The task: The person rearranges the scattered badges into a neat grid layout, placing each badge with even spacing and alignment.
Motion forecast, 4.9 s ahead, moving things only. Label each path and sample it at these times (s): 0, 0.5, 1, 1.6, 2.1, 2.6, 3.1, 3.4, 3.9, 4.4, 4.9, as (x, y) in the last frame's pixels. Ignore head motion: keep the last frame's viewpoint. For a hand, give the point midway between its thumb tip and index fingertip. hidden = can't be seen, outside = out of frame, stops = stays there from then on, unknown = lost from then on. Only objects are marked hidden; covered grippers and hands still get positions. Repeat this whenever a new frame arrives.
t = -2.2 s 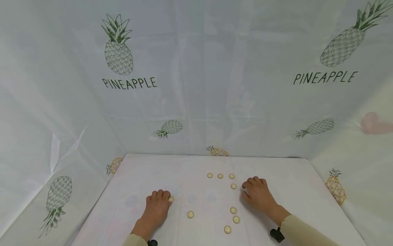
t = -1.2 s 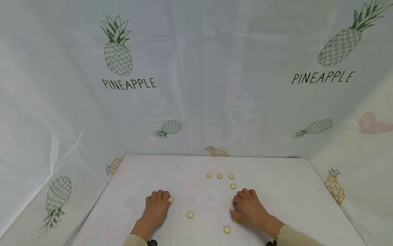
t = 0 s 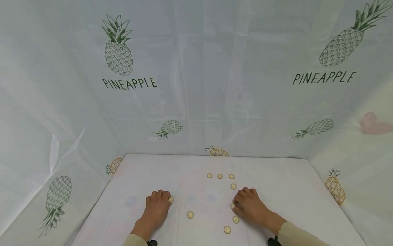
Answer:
round gold badge: (233, 206) (232, 203) (232, 191) (226, 185) (221, 185) stops
right hand: (236, 210) (236, 206) (236, 193) (229, 187) (225, 188) (224, 188) (225, 188) (224, 188) (224, 188) (234, 198) (236, 218)

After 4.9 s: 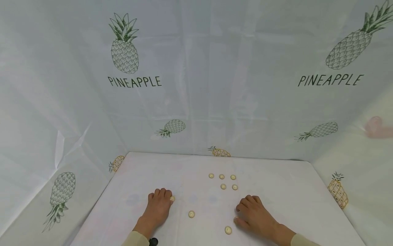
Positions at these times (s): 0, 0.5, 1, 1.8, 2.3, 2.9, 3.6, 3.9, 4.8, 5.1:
round gold badge: (236, 221) (237, 216) (236, 212) (235, 211) (232, 202) (224, 187) (213, 185) stops
right hand: (238, 219) (239, 221) (239, 217) (238, 215) (236, 205) (228, 190) (215, 188) stops

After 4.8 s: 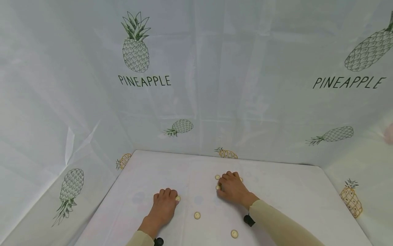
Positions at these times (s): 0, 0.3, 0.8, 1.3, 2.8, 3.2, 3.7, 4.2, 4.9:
round gold badge: (235, 234) (235, 234) (235, 234) (235, 234) (238, 222) (238, 221) (238, 221) (245, 211) (244, 201)
right hand: (221, 191) (223, 191) (233, 201) (239, 223) (240, 228) (240, 227) (242, 224) (249, 214) (249, 205)

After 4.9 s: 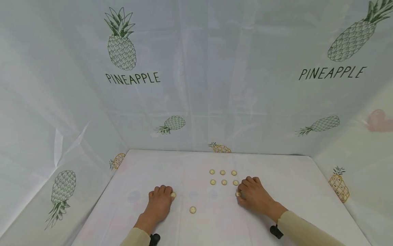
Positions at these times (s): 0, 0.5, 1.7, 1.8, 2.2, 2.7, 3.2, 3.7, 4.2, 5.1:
round gold badge: (193, 210) (193, 210) (193, 210) (193, 210) (193, 210) (193, 210) (193, 209) (196, 205) stops
right hand: (242, 197) (241, 198) (242, 197) (242, 197) (232, 193) (199, 206) (194, 212) (197, 209) (197, 207) (199, 205)

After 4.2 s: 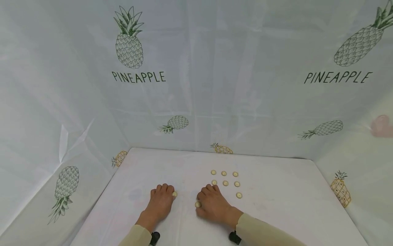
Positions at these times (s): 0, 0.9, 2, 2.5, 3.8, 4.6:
round gold badge: (198, 204) (198, 202) (229, 194) stops
right hand: (199, 207) (200, 205) (232, 198) stops

